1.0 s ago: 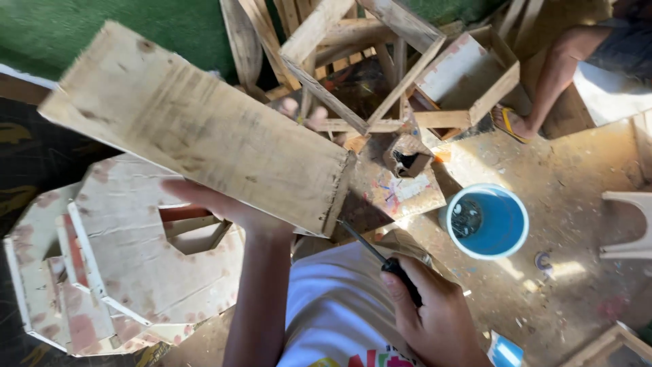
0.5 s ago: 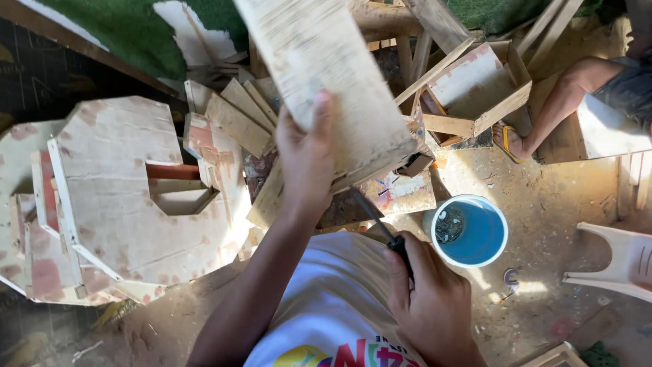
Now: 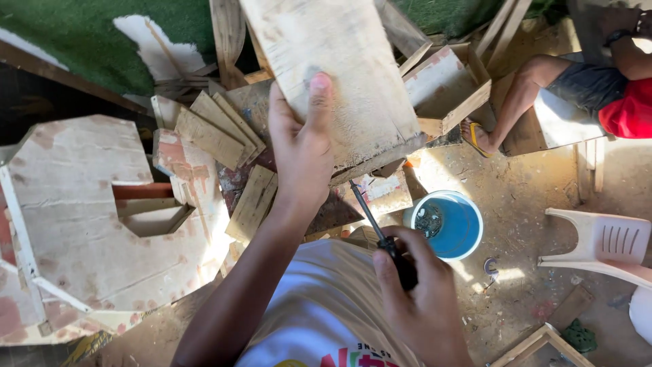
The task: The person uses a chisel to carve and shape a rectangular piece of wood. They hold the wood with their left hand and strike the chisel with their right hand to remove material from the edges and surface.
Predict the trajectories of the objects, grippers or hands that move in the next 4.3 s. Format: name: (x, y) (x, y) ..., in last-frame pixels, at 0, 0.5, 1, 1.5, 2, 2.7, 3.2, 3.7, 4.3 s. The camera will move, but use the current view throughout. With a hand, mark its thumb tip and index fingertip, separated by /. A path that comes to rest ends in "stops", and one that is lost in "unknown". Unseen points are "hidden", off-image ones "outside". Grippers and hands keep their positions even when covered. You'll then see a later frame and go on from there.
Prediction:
rectangular wooden board: (336, 71) (391, 23) (382, 48) (333, 13) (324, 5) (319, 13) (364, 32) outside outside
black-handled screwdriver: (383, 238) (417, 210) (389, 249) (400, 236) (421, 207) (417, 207) (395, 231) (417, 215) (389, 237)
left hand: (322, 80)/(315, 65) (364, 12)/outside (360, 32)/(353, 3) (329, 36)/outside (310, 20)/outside (294, 18)/outside (335, 2)/outside outside outside
right hand: (385, 253)/(387, 242) (422, 235)/(436, 216) (407, 251)/(377, 273) (394, 252)/(401, 238) (431, 238)/(444, 216) (420, 234)/(441, 206) (411, 239)/(393, 273) (419, 247)/(429, 218) (392, 261)/(381, 266)

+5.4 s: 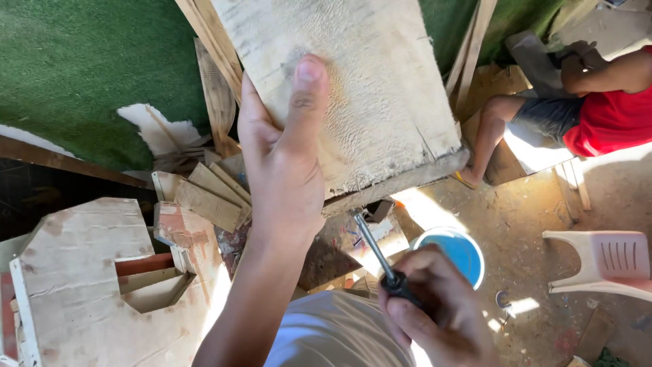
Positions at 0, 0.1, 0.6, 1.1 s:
rectangular wooden board: (341, 71) (325, 59) (363, 84) (385, 108)
black-handled screwdriver: (388, 271) (416, 258) (426, 253) (394, 276)
left hand: (307, 70)/(289, 32) (293, 69)/(263, 25) (311, 65)/(239, 12) (343, 67)/(316, 16)
right hand: (400, 298)/(396, 282) (414, 280)/(428, 258) (428, 283)/(449, 247) (414, 302)/(385, 289)

